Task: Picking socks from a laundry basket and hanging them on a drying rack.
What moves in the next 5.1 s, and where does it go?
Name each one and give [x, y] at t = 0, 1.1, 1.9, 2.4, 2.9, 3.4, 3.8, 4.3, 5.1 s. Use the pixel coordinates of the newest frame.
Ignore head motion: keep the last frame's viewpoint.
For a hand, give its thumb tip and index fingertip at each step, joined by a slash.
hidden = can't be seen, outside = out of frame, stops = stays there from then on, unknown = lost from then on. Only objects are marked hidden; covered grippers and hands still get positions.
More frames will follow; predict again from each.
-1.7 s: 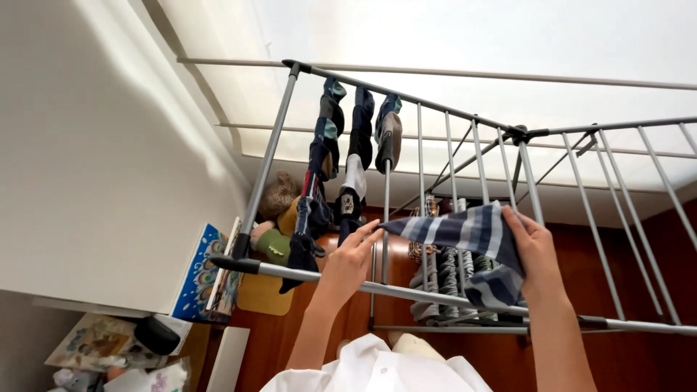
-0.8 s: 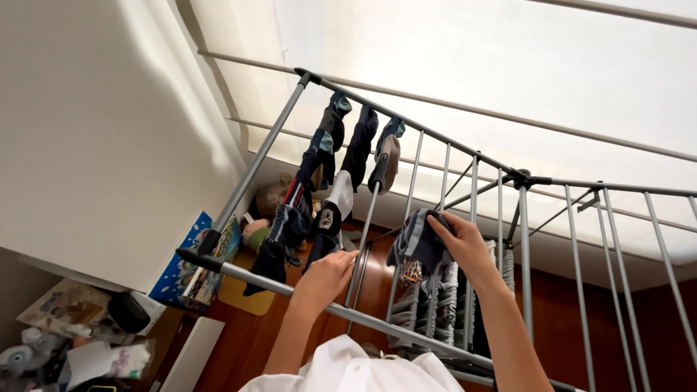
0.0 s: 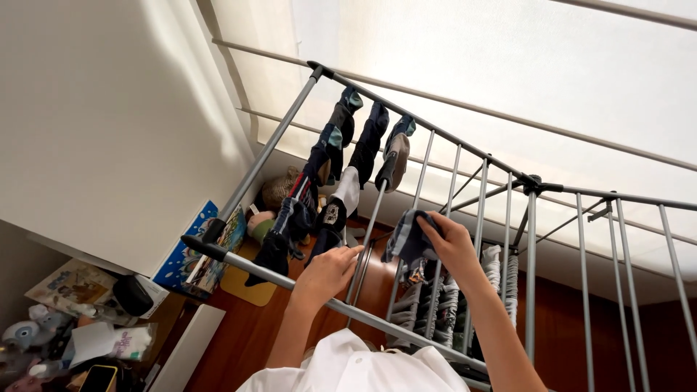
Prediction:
blue and grey striped sock: [412, 236] [382, 244] [371, 234] [379, 213] [383, 202] [381, 202] [396, 207] stops
left hand: [357, 261]/[362, 246] [353, 258]/[363, 243] [356, 266]/[363, 251] [356, 265]/[362, 250] [357, 264]/[362, 250] [353, 264]/[359, 251] [352, 258]/[360, 246] [361, 266]/[368, 252] outside/[370, 389]
right hand: [420, 222]/[413, 221] [391, 227]/[381, 217] [373, 242]/[365, 231] [375, 214]/[369, 206] [379, 211]/[374, 199] [384, 228]/[378, 212] [453, 252]/[446, 236] [476, 252]/[467, 246] [466, 284]/[452, 280]

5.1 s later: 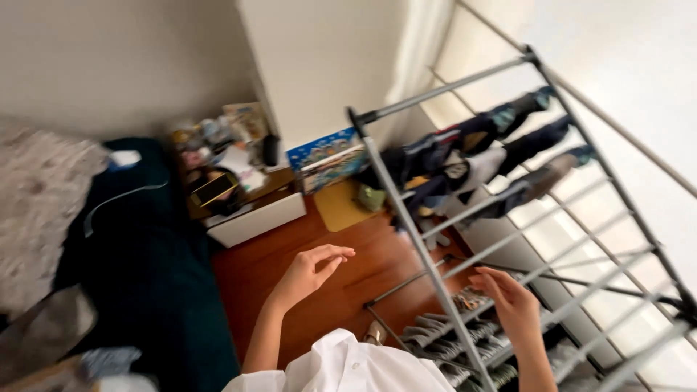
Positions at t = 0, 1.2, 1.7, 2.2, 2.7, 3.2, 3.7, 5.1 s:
left hand: [340, 260]/[352, 252] outside outside outside outside outside outside outside
right hand: [487, 278]/[478, 268] [179, 352]/[171, 337] [104, 390]/[101, 388] outside outside outside outside outside

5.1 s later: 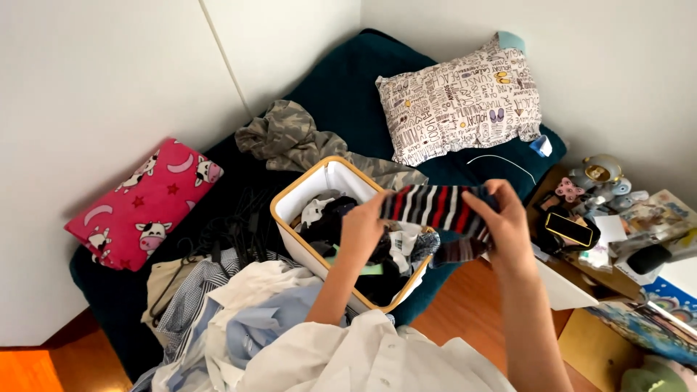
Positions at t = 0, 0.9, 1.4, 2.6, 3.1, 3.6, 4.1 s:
red, white and navy striped sock: [441, 211] [408, 213] [468, 262] outside outside outside outside
left hand: [387, 217]/[391, 192] [361, 202]/[357, 171] [412, 246]/[419, 217] outside outside outside outside
right hand: [468, 196]/[483, 197] [446, 211]/[442, 210] [523, 260]/[506, 259] outside outside outside outside

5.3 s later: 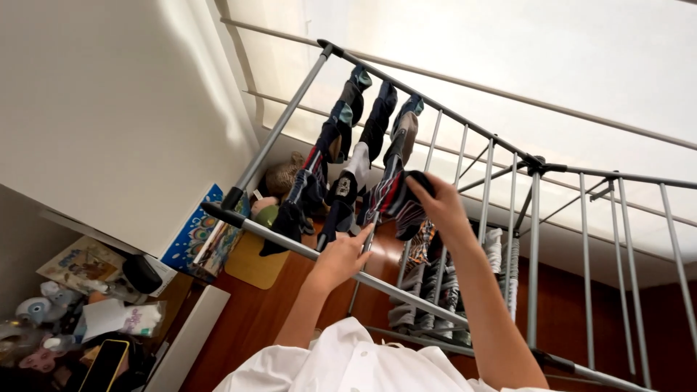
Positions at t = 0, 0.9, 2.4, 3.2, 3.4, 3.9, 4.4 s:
red, white and navy striped sock: [401, 198] [374, 215] [387, 202] stops
left hand: [368, 255]/[370, 222] [365, 255]/[372, 226] [366, 254]/[370, 226] [366, 247]/[369, 218] [367, 241]/[369, 222] [297, 356]/[298, 337] outside
right hand: [410, 180]/[407, 180] [388, 221]/[388, 208] [385, 248]/[374, 228] [502, 254]/[493, 244] [497, 261]/[487, 254] [501, 278]/[487, 272] [431, 322]/[419, 320]

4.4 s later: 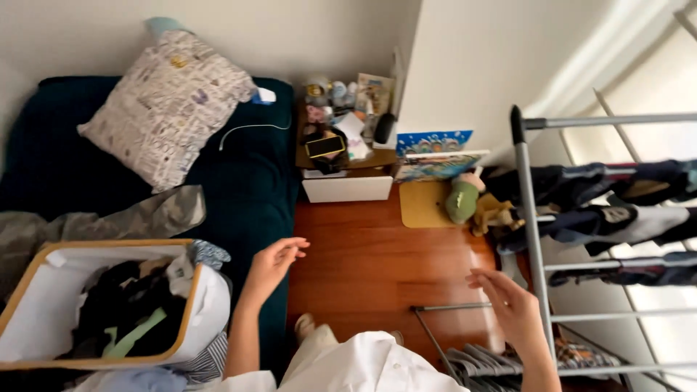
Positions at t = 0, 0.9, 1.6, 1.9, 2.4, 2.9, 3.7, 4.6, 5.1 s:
black sock with thin stripes: hidden [184, 258] [184, 258] [184, 258] [172, 257] [76, 225] [92, 190] [105, 223] [119, 233]
left hand: [297, 248]/[305, 241] [42, 329]/[53, 317] [38, 326]/[40, 314] [127, 286]/[119, 276] [168, 272]/[158, 262] [66, 226]/[62, 212] [87, 206]/[101, 196] [11, 227]/[30, 223] outside/[27, 234]
right hand: [483, 282]/[475, 274] [235, 263]/[232, 258] [178, 231]/[181, 231] [156, 226]/[160, 227] [173, 217]/[176, 219] [128, 202]/[133, 200] [45, 164]/[52, 167] [120, 207]/[130, 228] [152, 202]/[163, 234]

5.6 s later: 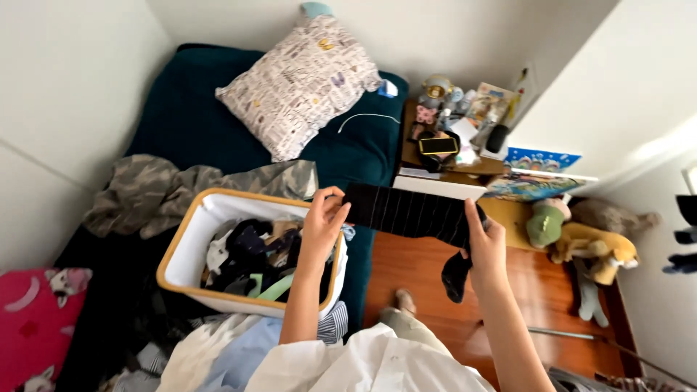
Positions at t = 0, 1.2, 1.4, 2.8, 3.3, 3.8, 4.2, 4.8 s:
black sock with thin stripes: [419, 216] outside outside outside outside outside outside outside
left hand: [348, 206]/[343, 194] [608, 229]/[610, 220] [634, 218]/[639, 208] outside outside outside outside outside
right hand: [469, 203]/[463, 228] outside outside outside outside outside outside outside

